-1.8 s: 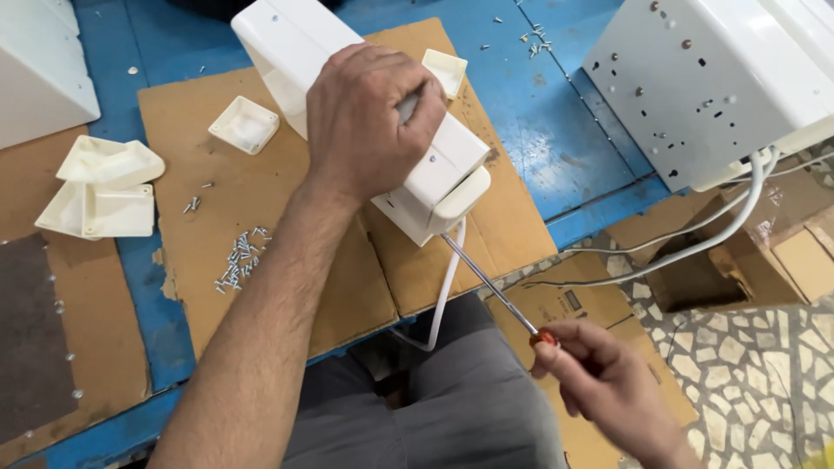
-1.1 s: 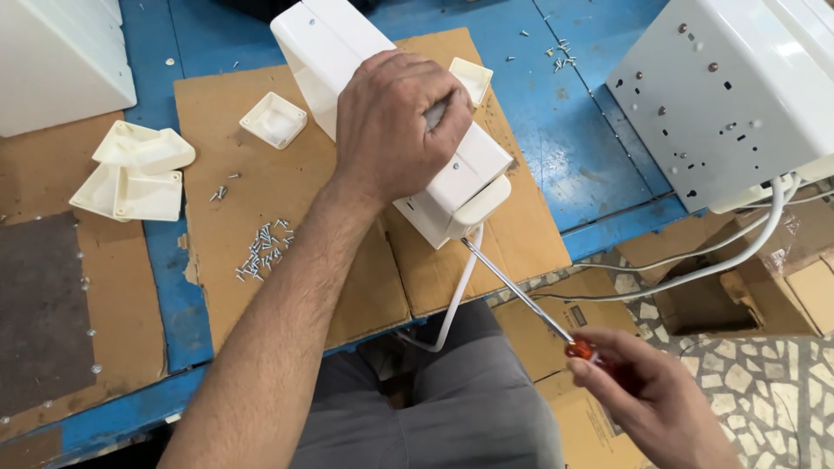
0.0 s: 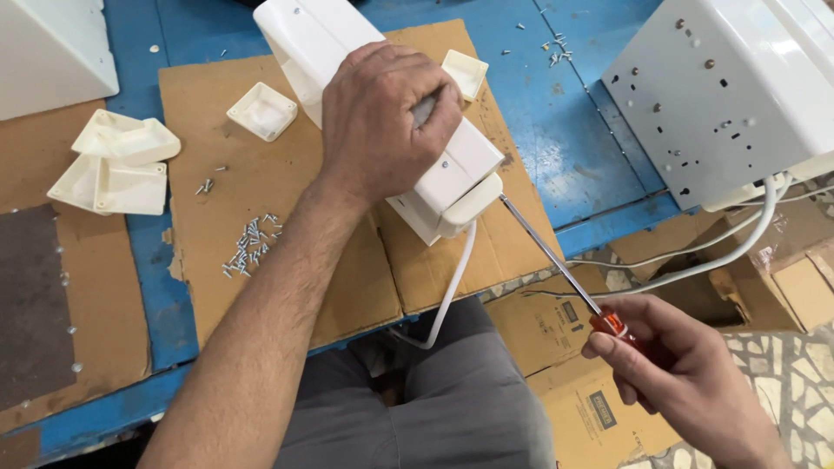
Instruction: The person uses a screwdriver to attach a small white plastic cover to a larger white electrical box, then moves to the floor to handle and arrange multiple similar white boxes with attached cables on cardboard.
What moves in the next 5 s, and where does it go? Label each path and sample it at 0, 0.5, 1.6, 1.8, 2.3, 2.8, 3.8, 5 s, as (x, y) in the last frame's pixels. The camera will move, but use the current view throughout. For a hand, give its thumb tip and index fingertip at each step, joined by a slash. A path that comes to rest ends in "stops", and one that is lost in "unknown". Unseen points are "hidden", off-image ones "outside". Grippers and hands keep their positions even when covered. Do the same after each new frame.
left hand: (451, 92)/(447, 107) (446, 93)/(441, 108) (438, 108)/(437, 113) (438, 103)/(436, 112) (438, 105)/(439, 110) (438, 104)/(438, 111) (445, 99)/(436, 113) (450, 95)/(440, 106)
right hand: (602, 344)/(598, 316) (602, 344)/(609, 311) (619, 330)/(616, 317) (628, 312)/(609, 334) (619, 339)/(608, 326) (603, 340)/(614, 307) (624, 332)/(616, 311) (606, 315)/(599, 305)

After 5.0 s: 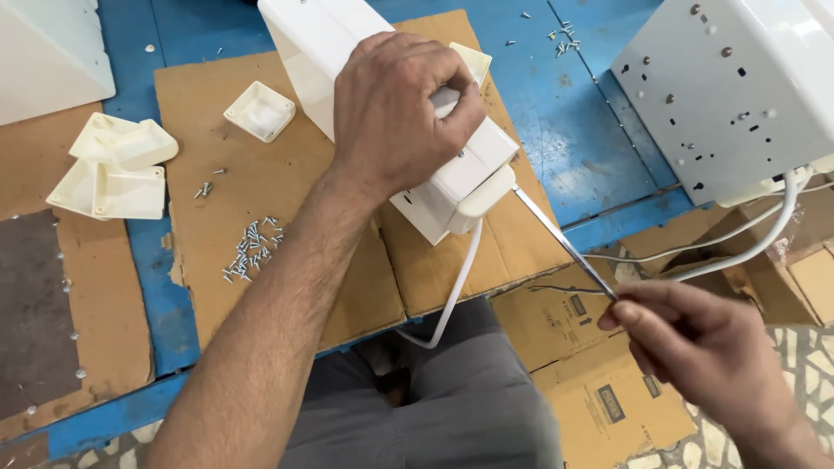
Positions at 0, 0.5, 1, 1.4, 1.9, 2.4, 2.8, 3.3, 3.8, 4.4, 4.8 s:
red-handled screwdriver: (610, 294) (615, 288) (616, 289) (616, 294) (618, 284) (623, 279) (613, 291) (629, 296) (622, 303) (622, 303) (612, 297)
right hand: (626, 307)/(618, 297) (636, 313)/(635, 288) (618, 312)/(632, 297) (630, 316)/(617, 299) (627, 316)/(649, 277) (634, 312)/(646, 277) (638, 315)/(631, 318) (642, 315)/(636, 301) (650, 291)/(627, 315) (646, 288)/(631, 312) (635, 305)/(633, 318)

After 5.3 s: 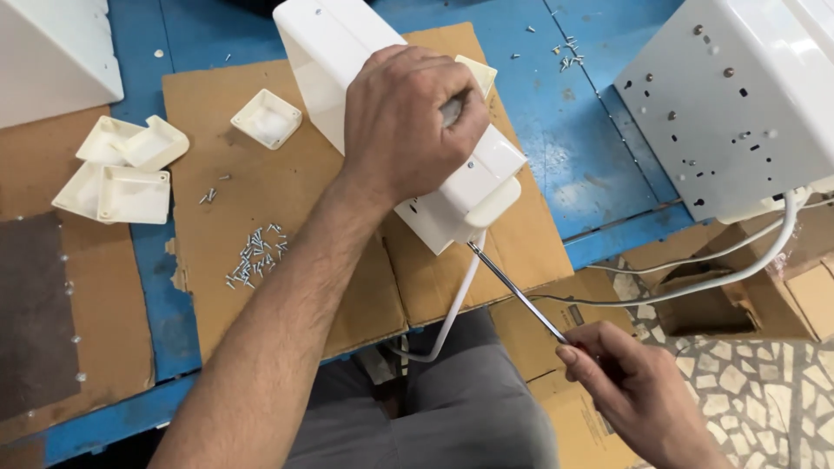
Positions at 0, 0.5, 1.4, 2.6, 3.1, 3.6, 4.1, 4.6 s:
red-handled screwdriver: (555, 334) (548, 333) (618, 377) (536, 127) stops
white electrical box with cable: (399, 121) (397, 122) (396, 121) (288, 244) stops
left hand: (471, 94)/(456, 111) (473, 95)/(462, 108) (480, 93)/(468, 104) (153, 352)/(150, 377) (178, 331)/(172, 353) (200, 279)/(187, 282) (408, 210)/(258, 135) (360, 335)/(212, 401)
right hand: (569, 356)/(571, 351) (567, 341)/(551, 353) (612, 373)/(606, 403) (588, 214)/(592, 200) (559, 197)/(569, 190) (560, 67)/(559, 48) (353, 156)/(361, 90) (301, 250)/(294, 196)

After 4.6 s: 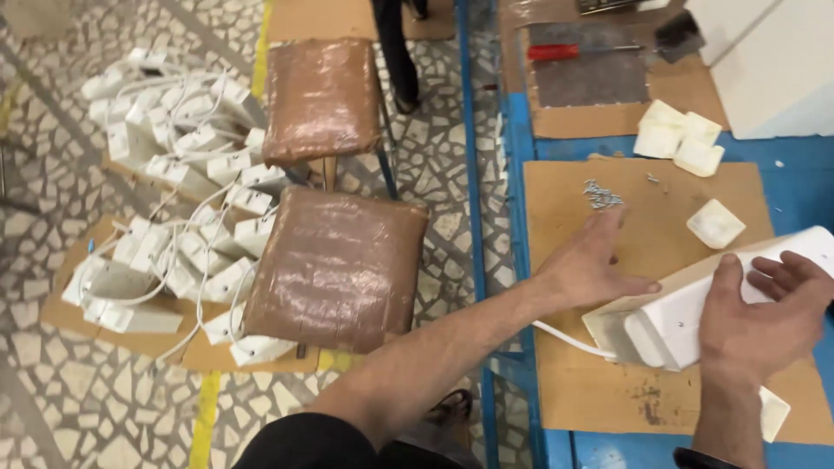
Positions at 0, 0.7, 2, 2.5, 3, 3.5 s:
left hand: (655, 292)/(623, 204) outside outside (148, 366)/(161, 364) (275, 281)/(264, 280) (269, 275)/(270, 289)
right hand: (724, 266)/(781, 266) outside outside (134, 281)/(147, 270) (398, 238)/(420, 231) (396, 237)/(413, 249)

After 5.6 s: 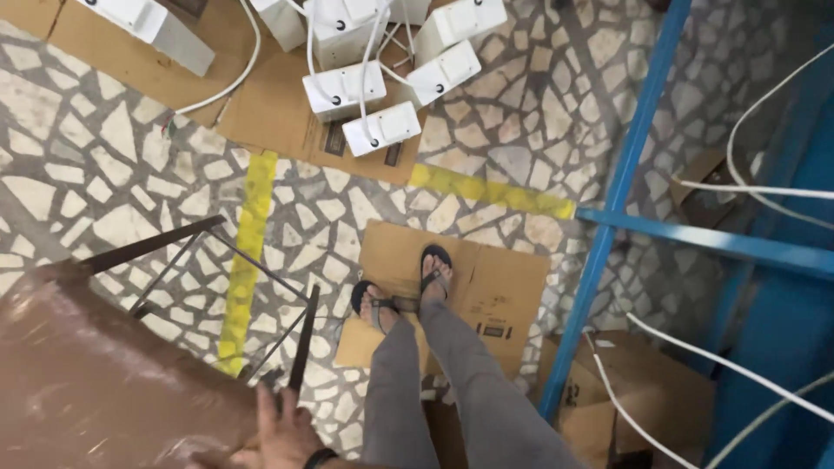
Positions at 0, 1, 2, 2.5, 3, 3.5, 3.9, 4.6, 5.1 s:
flattened printed cardboard sheet: (450, 302) (450, 302) (450, 302) (450, 302) (551, 342) (558, 345) (549, 345) (573, 326) (573, 326)
left hand: (180, 388)/(118, 400) (265, 270)/(222, 239) unknown
right hand: (241, 463)/(268, 385) (588, 302)/(588, 300) (658, 300)/(646, 303) (524, 372)/(509, 370) (480, 360)/(484, 387) (475, 357)/(479, 384) (473, 355)/(477, 381) (591, 266)/(610, 265) (550, 203)/(568, 192)

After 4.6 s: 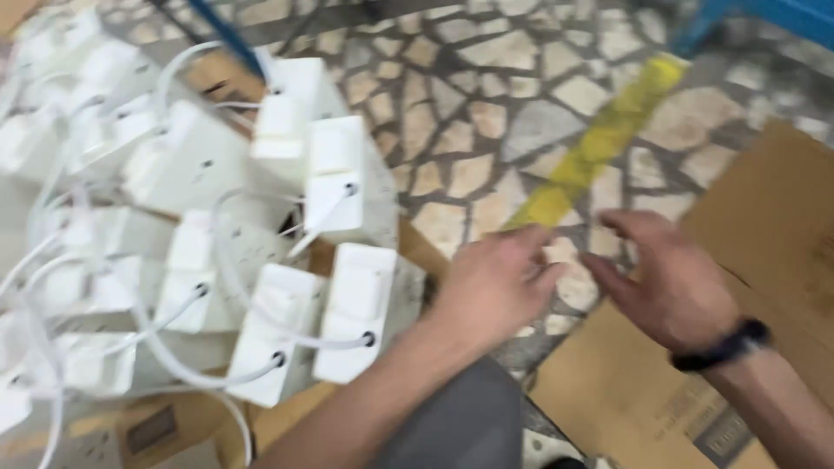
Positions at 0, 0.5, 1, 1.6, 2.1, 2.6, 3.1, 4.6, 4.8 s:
white electrical box with cable: (365, 310) (365, 310) (394, 336) (421, 333) (801, 296) (811, 369) (811, 404) outside outside
left hand: (552, 277)/(536, 251) (343, 402)/(304, 295) (359, 373)/(354, 314) (255, 331)/(256, 321) (540, 405)/(554, 366) (650, 393)/(639, 377) (596, 362)/(591, 356) (595, 362)/(583, 356) (593, 362)/(582, 356)
right hand: (578, 269)/(595, 223) (388, 312)/(382, 259) (419, 325)/(353, 282) (455, 324)/(432, 304) (816, 351)/outside (778, 370)/(815, 334) outside outside outside

